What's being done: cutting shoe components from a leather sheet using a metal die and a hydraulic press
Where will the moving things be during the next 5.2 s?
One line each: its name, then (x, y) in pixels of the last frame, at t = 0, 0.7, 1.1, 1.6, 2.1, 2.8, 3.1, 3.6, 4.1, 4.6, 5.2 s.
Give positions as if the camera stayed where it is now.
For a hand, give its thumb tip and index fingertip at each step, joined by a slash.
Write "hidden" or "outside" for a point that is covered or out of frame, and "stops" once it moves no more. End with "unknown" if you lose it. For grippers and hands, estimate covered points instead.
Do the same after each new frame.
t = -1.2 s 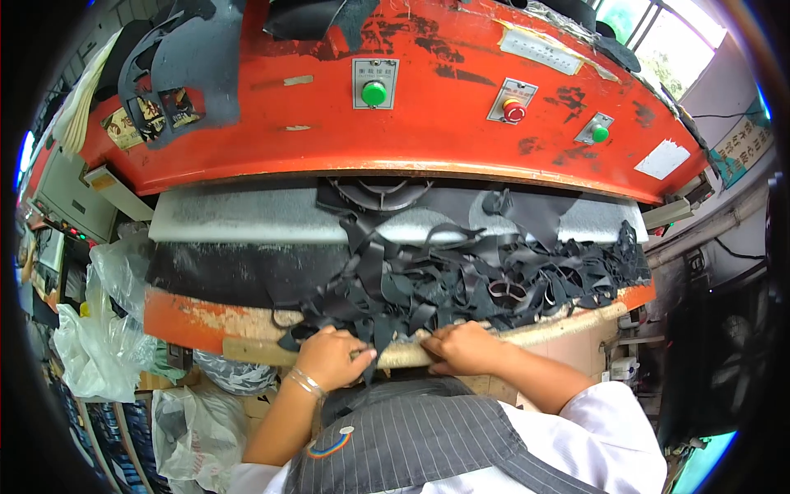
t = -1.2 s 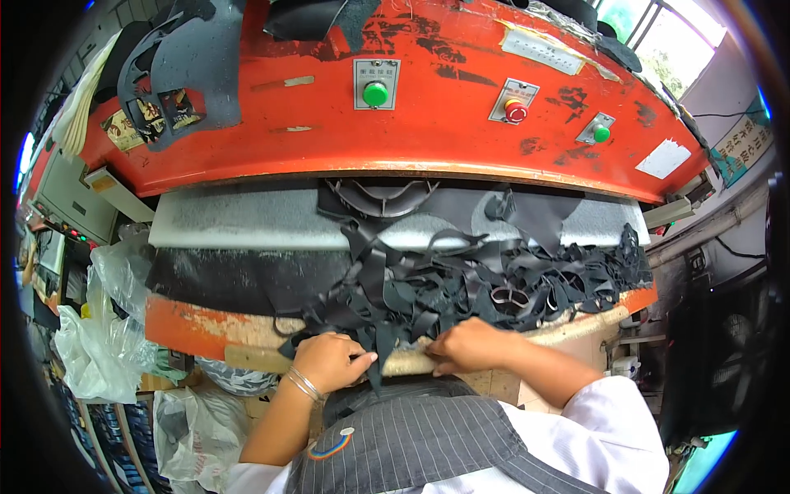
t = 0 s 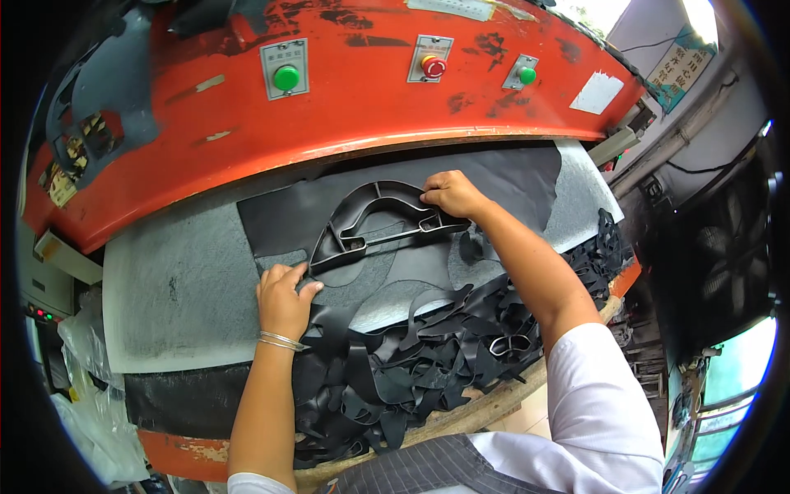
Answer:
curved metal cutting die: (383, 222) (387, 223) (385, 222) (386, 222) hidden hidden hidden (388, 236) (411, 289) (411, 276) (298, 269)
sliding press table with wooden handle: (377, 315) (377, 315) (377, 315) (377, 315) (377, 315) (395, 316) (385, 323) (361, 301) stops
cut black leather shoe piece: hidden hidden hidden hidden hidden hidden hidden hidden (394, 294) (399, 283) (289, 282)
left hand: (316, 286)/(302, 266) (316, 281)/(310, 275) (319, 282)/(311, 275) (313, 283)/(305, 276) (362, 243)/(355, 237) (417, 454)/(405, 450) (414, 454)/(402, 453) (322, 302)/(314, 282) (317, 275)/(317, 253) (323, 282)/(320, 258) (246, 278)/(297, 249)
right hand: (422, 198)/(425, 195) (454, 232)/(443, 199) (457, 237)/(447, 205) (455, 239)/(442, 206) (614, 138)/(613, 132) (455, 441)/(443, 431) (452, 441)/(445, 432) (373, 286)/(373, 255) (444, 322)/(424, 321) (397, 344)/(415, 290) (350, 343)/(310, 283)

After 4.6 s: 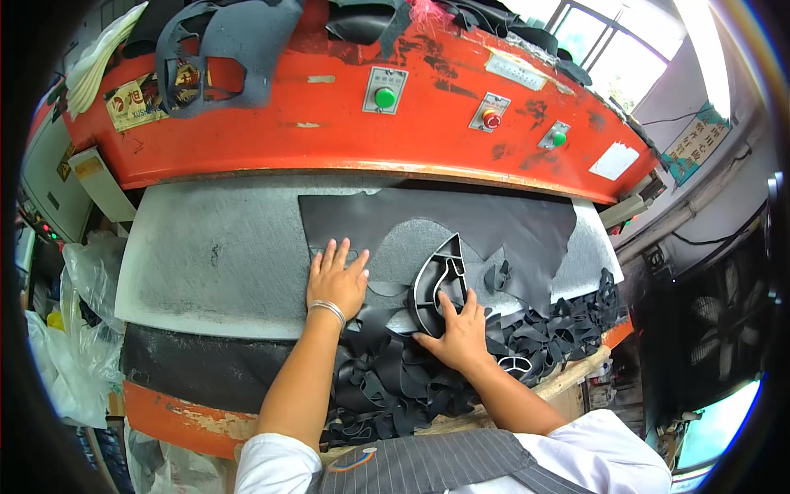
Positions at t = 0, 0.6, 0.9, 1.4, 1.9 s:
curved metal cutting die: (438, 284) (358, 247) (374, 241) (403, 266) (428, 314)
cut black leather shoe piece: (430, 287) (354, 257) (379, 247) (367, 282) (262, 344)
left hand: (362, 273)/(363, 252) (311, 246)/(363, 232) (340, 246)/(383, 237) (397, 291)/(395, 302) (258, 349)/(265, 354)
right hand: (418, 340)/(442, 295) (394, 321)/(377, 260) (406, 329)/(380, 269) (424, 357)/(424, 307) (490, 367)/(486, 326)

